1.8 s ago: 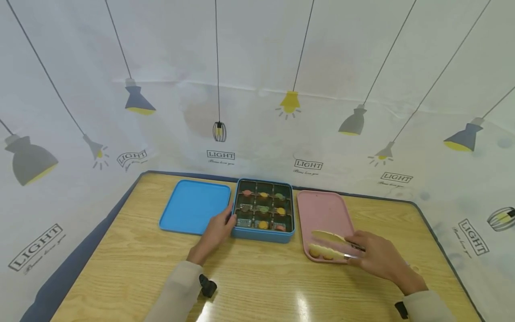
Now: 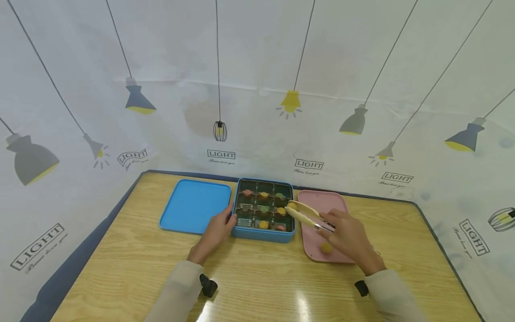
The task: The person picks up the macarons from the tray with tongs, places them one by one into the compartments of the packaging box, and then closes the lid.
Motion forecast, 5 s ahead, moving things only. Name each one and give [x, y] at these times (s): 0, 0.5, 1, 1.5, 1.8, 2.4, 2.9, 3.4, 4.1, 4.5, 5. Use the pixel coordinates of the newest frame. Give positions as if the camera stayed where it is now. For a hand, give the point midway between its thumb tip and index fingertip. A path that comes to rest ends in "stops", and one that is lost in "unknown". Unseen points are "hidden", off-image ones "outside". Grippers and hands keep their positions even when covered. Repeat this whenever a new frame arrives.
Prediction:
yellow-tipped metal tongs: [327, 224] [292, 215] [281, 211] [281, 209] [282, 209] [310, 219] [345, 240] [364, 258] [366, 259] [353, 249] [330, 235]
yellow macaron: [292, 206] [262, 199] [250, 195] [246, 207] stops
yellow macaron: [327, 248] [327, 248] [327, 248] [327, 248] [327, 248] [327, 248] [327, 248] [327, 248] [325, 242] [315, 229] [291, 213]
right hand: [315, 220] [286, 211] [274, 208] [274, 205] [276, 205] [303, 214] [333, 233] [350, 250] [353, 251] [341, 241] [319, 227]

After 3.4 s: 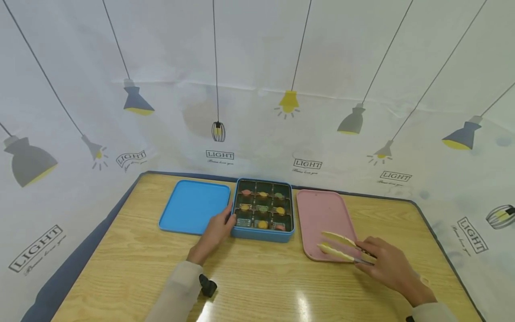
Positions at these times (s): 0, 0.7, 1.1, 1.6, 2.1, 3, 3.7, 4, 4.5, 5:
yellow-tipped metal tongs: [364, 257] [366, 258] [352, 248] [329, 234] [298, 224] [282, 217] [285, 219] [287, 219] [301, 219] [337, 215]
yellow macaron: [325, 248] [324, 241] [314, 228] [290, 212] [264, 205] [242, 223] stops
right hand: [350, 250] [352, 250] [340, 240] [318, 227] [292, 219] [277, 214] [280, 214] [280, 215] [295, 214] [329, 207]

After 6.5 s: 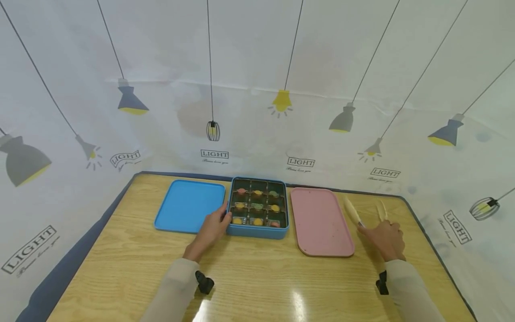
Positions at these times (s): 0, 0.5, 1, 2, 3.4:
left hand: [232, 202] [232, 202] [225, 200] [172, 194] [153, 206]
right hand: [366, 225] [362, 229] [362, 221] [235, 201] [209, 210]

